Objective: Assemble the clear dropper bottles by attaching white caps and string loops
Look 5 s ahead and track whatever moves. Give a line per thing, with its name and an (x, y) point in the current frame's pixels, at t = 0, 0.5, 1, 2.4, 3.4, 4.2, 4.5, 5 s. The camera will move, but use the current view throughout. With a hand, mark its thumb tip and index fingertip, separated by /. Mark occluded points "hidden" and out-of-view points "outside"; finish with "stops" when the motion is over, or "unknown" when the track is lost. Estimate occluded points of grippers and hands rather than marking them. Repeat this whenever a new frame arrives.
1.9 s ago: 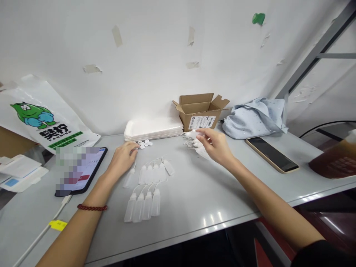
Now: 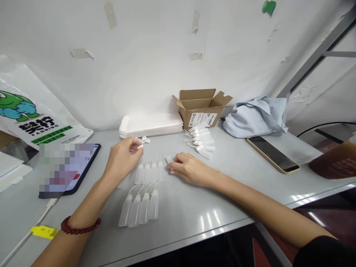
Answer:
clear dropper bottle: (170, 162) (171, 157) (169, 161) (176, 161) (181, 162) (182, 165) (183, 154) (205, 128)
white cap with loop: (140, 147) (157, 153) (164, 155) (169, 158) (173, 162) (176, 167) (177, 155) (199, 129)
left hand: (143, 149)/(142, 147) (160, 154)/(157, 150) (164, 155)/(162, 151) (170, 157)/(169, 168) (174, 162)/(173, 176) (178, 168)/(174, 180) (171, 164)/(172, 164) (138, 148)/(143, 146)
right hand: (171, 172)/(168, 169) (171, 172)/(171, 168) (173, 175)/(169, 174) (183, 161)/(183, 161) (182, 155)/(183, 159) (181, 153)/(184, 161) (187, 143)/(189, 149) (207, 129)/(207, 126)

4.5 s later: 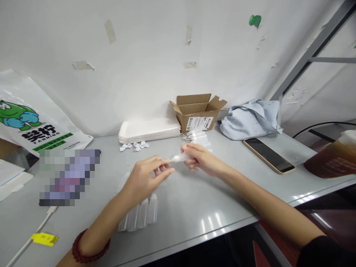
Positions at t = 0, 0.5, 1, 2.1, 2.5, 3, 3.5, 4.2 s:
clear dropper bottle: (181, 157) (203, 131) (200, 132) hidden hidden hidden hidden hidden
clear dropper bottle: (160, 176) (160, 176) (160, 176) (161, 174) (165, 166) (167, 162) (170, 163) (175, 163)
white cap with loop: (175, 159) (196, 132) hidden hidden hidden hidden hidden hidden
white cap with loop: hidden hidden hidden (144, 151) (149, 155) (160, 157) (163, 164) (167, 161)
left hand: (169, 167)/(170, 168) (137, 152)/(142, 151) (141, 154)/(144, 153) (145, 152)/(146, 152) (151, 154)/(151, 154) (161, 158)/(161, 156) (166, 165)/(163, 161) (170, 161)/(167, 163)
right hand: (184, 146)/(187, 152) (204, 133)/(204, 129) (203, 135)/(201, 132) (165, 186)/(158, 178) (165, 181)/(162, 175) (170, 175)/(164, 175) (181, 166)/(176, 169) (179, 162)/(180, 162)

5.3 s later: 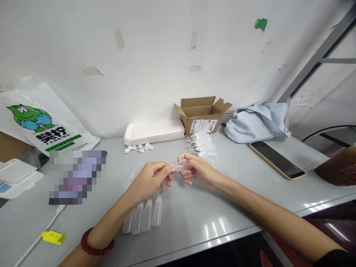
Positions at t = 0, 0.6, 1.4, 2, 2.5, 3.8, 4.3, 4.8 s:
clear dropper bottle: (180, 168) (178, 165) (204, 137) hidden hidden hidden hidden hidden
clear dropper bottle: (157, 213) (157, 213) (157, 213) (157, 213) (161, 212) (172, 171) (173, 171) (177, 167)
white cap with loop: hidden hidden hidden hidden (143, 155) (167, 166) (168, 168) (169, 165)
left hand: (175, 165)/(172, 181) (177, 170)/(176, 169) (127, 151)/(130, 151) (143, 153)/(147, 153) (145, 156)/(146, 155) (169, 167)/(172, 166) (169, 166)/(170, 172) (171, 166)/(173, 167)
right hand: (181, 164)/(181, 164) (182, 158)/(182, 165) (206, 136)/(200, 133) (197, 144)/(194, 140) (163, 225)/(159, 211) (178, 187)/(172, 187) (185, 181)/(181, 187) (184, 167)/(186, 170)

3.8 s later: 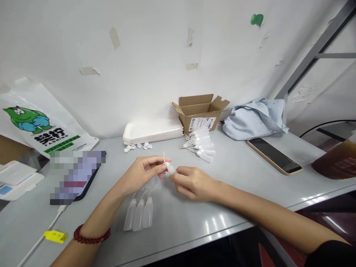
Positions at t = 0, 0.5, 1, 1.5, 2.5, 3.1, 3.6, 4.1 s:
clear dropper bottle: (171, 169) (172, 169) (176, 165) (178, 164) (176, 162) (179, 161) stops
white cap with loop: (166, 165) (167, 167) (168, 163) (170, 162) (171, 164) (174, 163) (174, 168) (172, 164)
left hand: (168, 165)/(171, 164) (168, 164)/(169, 170) (170, 164)/(172, 165) (171, 163)/(172, 164) (173, 160)/(172, 175) (175, 163)/(176, 173) (175, 170)/(175, 181) (171, 162)/(171, 174)
right hand: (178, 184)/(171, 184) (184, 178)/(180, 184) (183, 165)/(185, 168) (184, 161)/(185, 163) (179, 156)/(178, 164) (183, 152)/(185, 164) (180, 156)/(191, 169) (180, 167)/(176, 161)

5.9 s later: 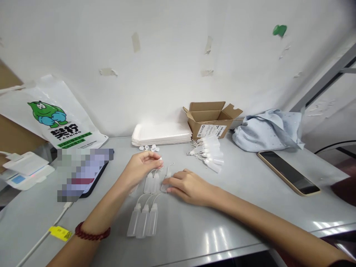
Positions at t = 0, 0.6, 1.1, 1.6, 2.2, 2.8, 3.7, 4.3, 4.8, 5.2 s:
clear dropper bottle: (167, 178) (175, 170) (180, 179) (183, 172) (185, 175) (188, 171) (186, 172) (184, 172) (186, 171) (188, 173)
white cap with loop: (160, 160) (165, 161) (173, 166) (175, 163) (177, 167) (179, 171) (179, 174) (179, 174) (180, 172) (183, 173)
left hand: (164, 160)/(160, 158) (168, 162)/(165, 159) (175, 167)/(173, 164) (175, 164)/(175, 161) (177, 165)/(177, 164) (180, 169)/(180, 181) (182, 172)/(179, 187) (183, 174)/(182, 182) (182, 169)/(179, 186) (185, 174)/(179, 187)
right hand: (168, 190)/(164, 185) (174, 183)/(172, 181) (183, 183)/(179, 186) (184, 171)/(186, 169) (183, 166)/(185, 176) (184, 174)/(185, 169) (187, 170)/(188, 171) (188, 166)/(189, 171) stops

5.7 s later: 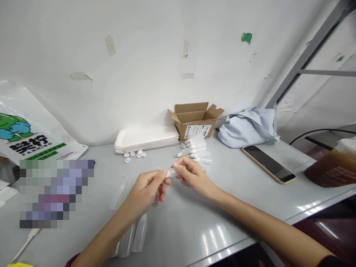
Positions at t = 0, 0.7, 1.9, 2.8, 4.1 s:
clear dropper bottle: (173, 172) (175, 171) (203, 147) hidden hidden
clear dropper bottle: (140, 234) (140, 234) (140, 234) (139, 234) (168, 173)
white cap with loop: hidden hidden hidden (143, 163) (153, 168)
left hand: (170, 169)/(169, 187) (169, 172)/(165, 190) (131, 161)/(135, 159) (146, 164)/(144, 160) (154, 166)/(157, 168)
right hand: (173, 164)/(178, 171) (173, 166)/(173, 172) (203, 150)/(199, 147) (146, 266)/(136, 238) (170, 184)/(166, 186)

